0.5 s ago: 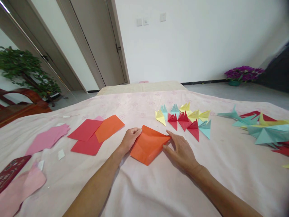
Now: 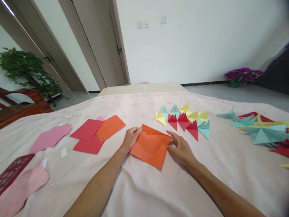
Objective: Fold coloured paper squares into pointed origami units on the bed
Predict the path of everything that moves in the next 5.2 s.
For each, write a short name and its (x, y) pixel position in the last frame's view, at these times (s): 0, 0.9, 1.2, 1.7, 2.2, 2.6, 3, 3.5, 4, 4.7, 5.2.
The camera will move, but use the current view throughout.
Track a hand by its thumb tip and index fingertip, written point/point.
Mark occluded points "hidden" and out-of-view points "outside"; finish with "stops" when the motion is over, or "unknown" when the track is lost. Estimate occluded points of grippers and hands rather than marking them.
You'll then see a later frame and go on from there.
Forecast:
orange paper square: (151, 146) (145, 138) (144, 138) (148, 132) (151, 135) (148, 150) (149, 150) (149, 149) (148, 140) (148, 137) (148, 135)
left hand: (142, 129)/(143, 133) (133, 131)/(134, 130) (134, 134)/(133, 128) (136, 124)/(138, 122) (139, 132)/(145, 129) (138, 149)/(147, 145) (138, 151)/(145, 147) (137, 149)/(144, 146) (139, 144)/(138, 145) (137, 137)/(133, 142) (136, 137)/(132, 141)
right hand: (169, 144)/(167, 132) (161, 148)/(159, 136) (160, 146)/(154, 138) (165, 129)/(158, 124) (170, 130)/(162, 124) (163, 148)/(154, 142) (163, 150)/(155, 145) (165, 148)/(156, 143) (161, 144)/(163, 149) (161, 138)/(162, 142) (163, 136)/(162, 139)

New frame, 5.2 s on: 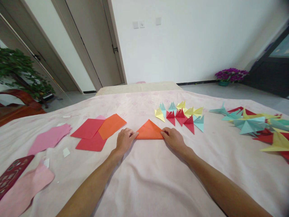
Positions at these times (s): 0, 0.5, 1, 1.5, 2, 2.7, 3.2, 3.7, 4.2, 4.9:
orange paper square: (149, 131) (150, 142) (149, 136) (150, 136) (150, 135) (149, 135) (151, 135) (149, 134) (150, 135) (149, 130)
left hand: (138, 133)/(135, 138) (140, 144)/(141, 142) (142, 136)/(139, 142) (141, 134)/(136, 139) (141, 133)/(135, 138) (140, 133)/(135, 137) (143, 140)/(144, 141) (143, 146)/(150, 139) (124, 147)/(133, 140) (131, 124)/(136, 122)
right hand: (163, 132)/(162, 134) (167, 144)/(158, 141) (159, 135)/(163, 141) (163, 136)/(164, 140) (163, 135)/(164, 139) (162, 134)/(164, 139) (160, 134)/(161, 134) (160, 145)/(153, 141) (176, 148)/(167, 142) (166, 127)/(167, 131)

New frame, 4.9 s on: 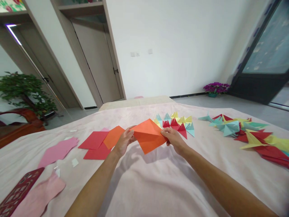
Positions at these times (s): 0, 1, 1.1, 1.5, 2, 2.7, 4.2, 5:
orange paper square: (148, 136) (153, 147) (152, 145) (149, 134) (147, 137) (149, 139) (153, 132) (151, 132)
left hand: (134, 130)/(137, 129) (149, 150)/(149, 142) (143, 143)/(141, 135) (143, 132)/(141, 131) (145, 133)/(144, 131) (151, 136)/(152, 134) (152, 136)/(151, 131) (150, 135)/(151, 135)
right hand: (161, 132)/(162, 136) (161, 142)/(161, 135) (161, 140)/(161, 132) (161, 129)/(160, 124) (158, 137)/(155, 137) (157, 135)/(155, 134) (158, 129)/(159, 130) (157, 129)/(155, 127)

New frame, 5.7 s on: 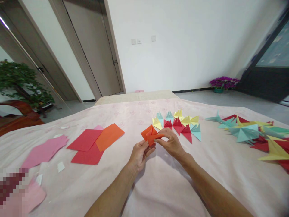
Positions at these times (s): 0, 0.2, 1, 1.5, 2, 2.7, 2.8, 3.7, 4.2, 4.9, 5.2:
orange paper square: (151, 135) (153, 136) (155, 137) (153, 136) (151, 138) (150, 137) (150, 137) (143, 161) (139, 150) (138, 143) (138, 134)
left hand: (151, 141)/(152, 140) (153, 142)/(155, 141) (158, 147)/(157, 144) (154, 143)/(154, 142) (148, 138)/(148, 140) (151, 140)/(151, 141) (150, 140)/(151, 141) (142, 160)/(142, 155) (139, 160)/(138, 151) (137, 149)/(135, 145) (138, 140)/(134, 135)
right hand: (155, 139)/(155, 137) (156, 137)/(156, 134) (157, 135)/(158, 125) (154, 138)/(157, 125) (152, 145)/(153, 129) (155, 135)/(156, 128) (156, 134)/(156, 128) (146, 155)/(148, 157) (145, 159)/(145, 151) (148, 162)/(146, 160) (149, 157)/(146, 154)

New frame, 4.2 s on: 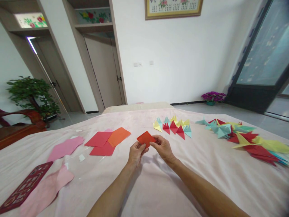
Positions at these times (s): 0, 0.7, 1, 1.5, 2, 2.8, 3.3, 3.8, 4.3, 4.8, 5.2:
orange paper square: (146, 139) (144, 137) (144, 132) (145, 132) (146, 132) (147, 132) stops
left hand: (147, 144)/(145, 141) (144, 141)/(142, 139) (144, 135)/(140, 133) (144, 135)/(140, 135) (145, 135)/(141, 134) (145, 134)/(145, 136) stops
right hand: (150, 143)/(150, 139) (152, 150)/(150, 149) (152, 147)/(150, 145) (152, 137)/(151, 134) (151, 137)/(152, 135) (154, 135)/(152, 135) (153, 134)/(154, 132) (152, 135)/(151, 129) (154, 133)/(152, 128) (153, 134)/(152, 133) (153, 135)/(153, 135)

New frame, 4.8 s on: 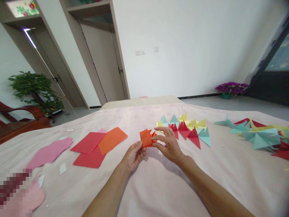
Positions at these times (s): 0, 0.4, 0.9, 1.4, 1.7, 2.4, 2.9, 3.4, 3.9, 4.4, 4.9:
left hand: (143, 142)/(143, 143) (145, 143)/(145, 143) (147, 143)/(145, 144) (148, 144)/(147, 145) (148, 143)/(146, 143) (148, 144)/(148, 142) (151, 146)/(149, 145) (151, 145)/(146, 139) (150, 144)/(148, 140) (152, 145)/(150, 139) (148, 143)/(147, 139)

